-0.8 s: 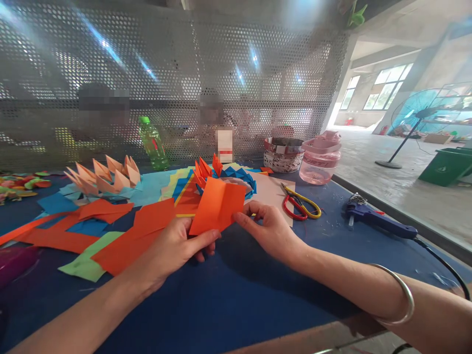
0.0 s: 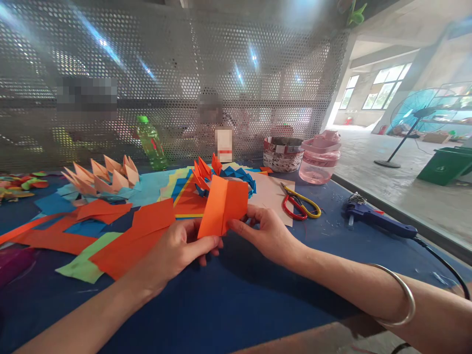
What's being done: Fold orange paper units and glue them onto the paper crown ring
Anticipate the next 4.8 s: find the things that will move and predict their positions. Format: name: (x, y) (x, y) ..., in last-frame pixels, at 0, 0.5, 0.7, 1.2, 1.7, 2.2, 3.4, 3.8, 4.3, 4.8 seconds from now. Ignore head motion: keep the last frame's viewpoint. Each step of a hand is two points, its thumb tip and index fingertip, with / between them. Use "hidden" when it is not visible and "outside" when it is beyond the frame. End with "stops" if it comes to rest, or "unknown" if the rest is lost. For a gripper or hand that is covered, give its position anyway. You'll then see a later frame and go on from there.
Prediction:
left hand: (224, 236)/(222, 240) (227, 232)/(219, 243) (226, 232)/(217, 244) (218, 226)/(214, 195) (219, 228)/(226, 226) (221, 229)/(224, 229) (223, 229)/(216, 231) (224, 231)/(213, 228) (224, 230)/(213, 224) (222, 217)/(224, 212)
right hand: (231, 221)/(226, 226) (234, 215)/(231, 236) (234, 214)/(233, 235) (234, 218)/(230, 226) (229, 225)/(226, 234) (228, 227)/(229, 236) (226, 235)/(230, 245) (222, 239)/(227, 250) (220, 243)/(225, 252) (221, 239)/(220, 246)

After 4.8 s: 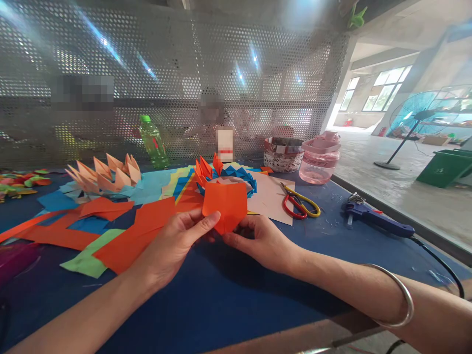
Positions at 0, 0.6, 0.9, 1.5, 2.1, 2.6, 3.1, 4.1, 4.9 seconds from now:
left hand: (224, 214)/(226, 209) (222, 219)/(220, 225) (224, 223)/(224, 224) (227, 227)/(228, 224) (231, 229)/(228, 228) (232, 231)/(230, 229) (232, 231)/(231, 231) (232, 231)/(230, 232) (236, 236)/(236, 244)
right hand: (222, 236)/(222, 243) (224, 238)/(221, 241) (222, 240)/(218, 243) (224, 236)/(223, 227) (229, 225)/(232, 223) (230, 223)/(236, 228) (231, 223)/(238, 229) (231, 223)/(240, 213) (227, 224)/(228, 231)

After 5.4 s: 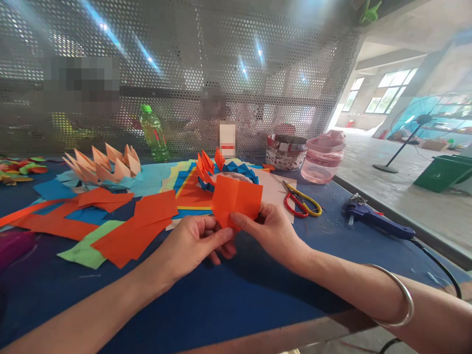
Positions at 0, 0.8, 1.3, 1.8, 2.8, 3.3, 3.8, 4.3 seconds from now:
left hand: (241, 232)/(234, 243) (238, 238)/(234, 246) (230, 219)/(228, 232) (224, 210)/(226, 229) (237, 238)/(230, 248) (232, 223)/(230, 231) (236, 225)/(233, 224) (224, 215)/(220, 217)
right hand: (232, 217)/(234, 226) (228, 223)/(227, 233) (228, 226)/(226, 228) (229, 225)/(226, 226) (229, 222)/(229, 222) (231, 223)/(229, 219) (229, 225)/(227, 220) (244, 199)/(242, 202)

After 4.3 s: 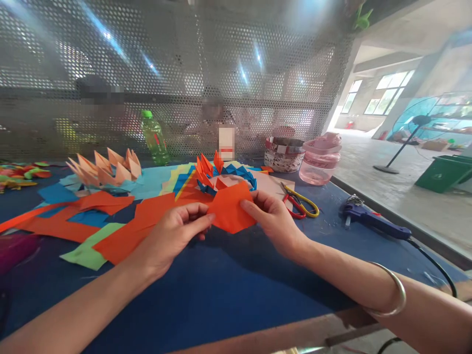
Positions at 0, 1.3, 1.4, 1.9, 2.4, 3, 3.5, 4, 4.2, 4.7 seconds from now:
orange origami paper: (233, 208) (238, 264) (237, 264) (238, 258) (236, 267) (238, 263) (239, 261) (229, 230) (235, 243) (220, 216)
left hand: (221, 216)/(217, 219) (234, 260)/(222, 273) (233, 260)/(221, 274) (234, 238)/(231, 252) (231, 241)/(216, 260) (233, 240)/(230, 257) (237, 244)/(220, 267) (230, 221)/(229, 232) (237, 231)/(235, 244) (215, 207)/(218, 207)
right hand: (240, 200)/(239, 204) (222, 230)/(224, 237) (220, 231)/(223, 238) (224, 225)/(229, 232) (226, 224)/(230, 234) (224, 223)/(233, 236) (224, 221)/(233, 234) (230, 213)/(225, 216) (227, 217)/(230, 224) (242, 216)/(235, 197)

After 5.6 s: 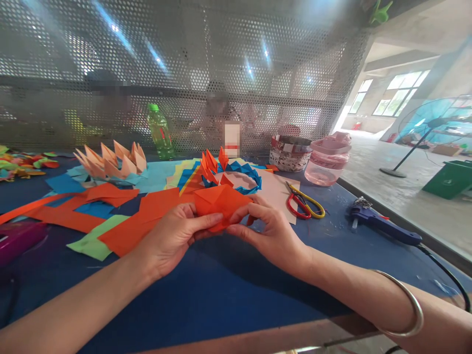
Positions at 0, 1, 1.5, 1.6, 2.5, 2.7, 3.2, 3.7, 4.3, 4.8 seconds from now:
orange origami paper: (221, 206) (222, 204) (222, 203) (223, 203) (226, 204) (225, 203) (227, 204) (230, 200) (230, 197) (229, 195)
left hand: (228, 217)/(230, 210) (234, 220)/(232, 212) (232, 216)/(228, 210) (232, 216)/(228, 210) (233, 219)/(234, 218) (236, 221)/(233, 227) (237, 221)/(231, 228) (235, 218)/(222, 226) (231, 217)/(217, 224) (228, 207)/(213, 218)
right hand: (228, 227)/(231, 226) (235, 219)/(243, 228) (233, 223)/(243, 196) (234, 223)/(242, 197) (236, 222)/(243, 197) (235, 220)/(243, 197) (233, 219)/(242, 198) (234, 216)/(245, 197) (234, 213)/(244, 197) (237, 212)/(244, 198)

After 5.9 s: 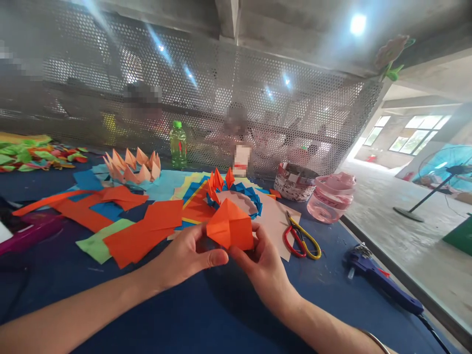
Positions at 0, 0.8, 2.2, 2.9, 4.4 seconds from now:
orange origami paper: (230, 225) (221, 224) (221, 225) (221, 223) (222, 229)
left hand: (233, 251)/(231, 237) (222, 234)/(223, 235) (223, 246)/(228, 239) stops
right hand: (230, 247)/(238, 230) (243, 245)/(228, 230) (223, 244)/(226, 246) (224, 241)/(226, 241) (221, 240)/(221, 235)

